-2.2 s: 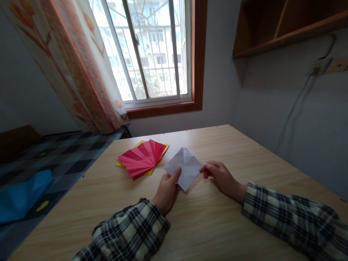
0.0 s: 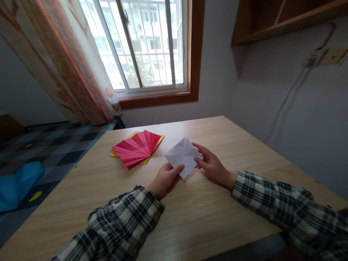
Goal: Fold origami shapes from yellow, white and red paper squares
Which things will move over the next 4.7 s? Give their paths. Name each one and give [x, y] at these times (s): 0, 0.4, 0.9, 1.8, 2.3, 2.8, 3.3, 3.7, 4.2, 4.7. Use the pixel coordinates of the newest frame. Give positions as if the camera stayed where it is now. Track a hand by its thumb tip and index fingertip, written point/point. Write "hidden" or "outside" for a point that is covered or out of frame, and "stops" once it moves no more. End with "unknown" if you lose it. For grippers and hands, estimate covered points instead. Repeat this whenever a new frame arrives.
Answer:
left hand: [187, 165]/[188, 161] [187, 165]/[188, 162] [185, 164]/[185, 164] [187, 168]/[186, 160] [188, 168]/[189, 164] [185, 163]/[185, 157] [180, 159]/[179, 153] [181, 160]/[180, 153] [191, 171]/[190, 167] [188, 166]/[188, 166]
right hand: [194, 159]/[191, 144] [195, 160]/[192, 149] [196, 161]/[191, 161] [196, 162]/[189, 163] [195, 163]/[188, 165] [194, 162]/[189, 166] [197, 157]/[192, 161] [197, 159]/[192, 164] [198, 156]/[193, 160] [198, 156]/[193, 160]

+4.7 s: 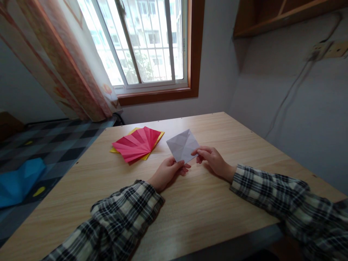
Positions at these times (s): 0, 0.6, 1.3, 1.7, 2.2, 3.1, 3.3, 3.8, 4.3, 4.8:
left hand: [187, 161]/[187, 161] [187, 161]/[186, 163] [186, 160]/[185, 161] [179, 158]/[172, 140] [178, 157]/[182, 148] [175, 151]/[178, 148] [174, 151]/[178, 148] [176, 152]/[180, 149] [176, 152]/[180, 148] [182, 156]/[183, 153]
right hand: [197, 151]/[193, 156] [197, 151]/[193, 156] [197, 151]/[193, 155] [196, 151]/[190, 154] [193, 160]/[186, 150] [191, 157]/[194, 149] [192, 156]/[196, 146] [192, 159]/[193, 142] [192, 158]/[193, 148] [192, 156]/[195, 151]

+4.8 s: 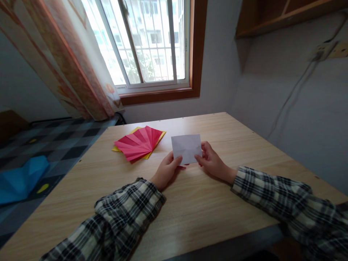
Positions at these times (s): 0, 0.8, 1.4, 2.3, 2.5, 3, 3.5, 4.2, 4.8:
white origami paper: [186, 149] [183, 149] [182, 149] [183, 149] [183, 149] [183, 155] [184, 159] stops
left hand: [183, 156]/[185, 152] [184, 157]/[183, 152] [182, 156]/[182, 150] [183, 155]/[183, 151] [182, 155]/[183, 151] [184, 156]/[184, 154] [183, 154]/[185, 156] [176, 148]/[181, 159] [169, 146]/[177, 153]
right hand: [194, 156]/[196, 151] [195, 159]/[189, 149] [194, 162]/[185, 156] [194, 162]/[185, 157] [194, 162]/[185, 157] [194, 165]/[185, 158] [194, 166]/[184, 161] [195, 163]/[186, 162] [195, 162]/[188, 165]

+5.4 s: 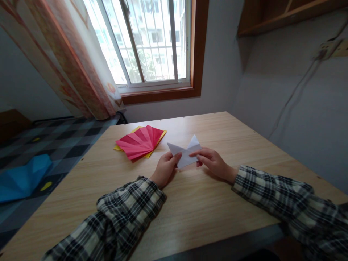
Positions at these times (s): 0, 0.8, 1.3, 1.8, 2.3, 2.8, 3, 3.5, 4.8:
white origami paper: [185, 154] [182, 148] [184, 149] [182, 151] [181, 152] [181, 151] [181, 151] [181, 151] [189, 156]
left hand: [184, 154]/[185, 153] [184, 155]/[181, 150] [185, 156]/[183, 151] [185, 156]/[183, 151] [179, 148]/[183, 150] [186, 156]/[183, 149] [187, 157]/[183, 150] [188, 159]/[182, 150] [192, 162]/[191, 164]
right hand: [197, 156]/[190, 157] [200, 148]/[197, 155] [195, 152]/[194, 144] [196, 157]/[189, 150] [196, 157]/[188, 153] [197, 157]/[188, 153] [198, 157]/[189, 153] [198, 157]/[189, 153] [195, 154]/[197, 161]

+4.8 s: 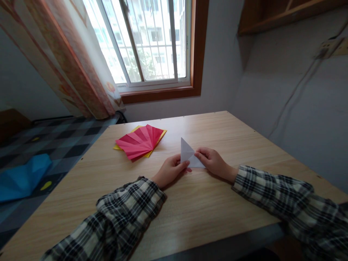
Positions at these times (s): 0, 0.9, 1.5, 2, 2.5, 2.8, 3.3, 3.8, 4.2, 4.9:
white origami paper: [189, 156] [184, 149] [186, 148] [191, 155] [192, 156] [192, 155] [192, 156] [192, 156] [193, 156] [192, 163]
left hand: [192, 162]/[191, 163] [186, 154]/[185, 161] [183, 152]/[182, 157] [186, 156]/[185, 162] [187, 157]/[186, 162] [186, 156]/[185, 162] [186, 155]/[188, 158] [184, 152]/[183, 160] stops
right hand: [195, 154]/[197, 160] [195, 152]/[196, 157] [196, 150]/[198, 158] [197, 151]/[196, 158] [197, 153]/[193, 161] [197, 151]/[191, 156] [194, 156]/[191, 152] [193, 157]/[191, 152] [193, 158]/[192, 152] [195, 159]/[188, 156]

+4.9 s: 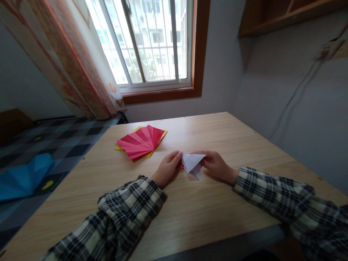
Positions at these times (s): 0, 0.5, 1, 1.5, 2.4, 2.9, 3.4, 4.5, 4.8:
white origami paper: [192, 163] [192, 166] [191, 167] [189, 168] [185, 159] [186, 157] [186, 153] [189, 150] [186, 159]
left hand: [186, 153]/[185, 161] [186, 155]/[185, 161] [183, 151]/[186, 158] [188, 156]/[184, 159] [180, 151]/[178, 154] [187, 157]/[182, 150] [188, 157]/[183, 148] [187, 158]/[186, 154] [189, 159]/[189, 163]
right hand: [196, 160]/[189, 157] [198, 160]/[188, 157] [199, 161]/[189, 163] [200, 163]/[189, 163] [196, 158]/[188, 163] [196, 157]/[190, 163] [198, 153]/[191, 161] [198, 152]/[193, 162] [196, 159]/[193, 170]

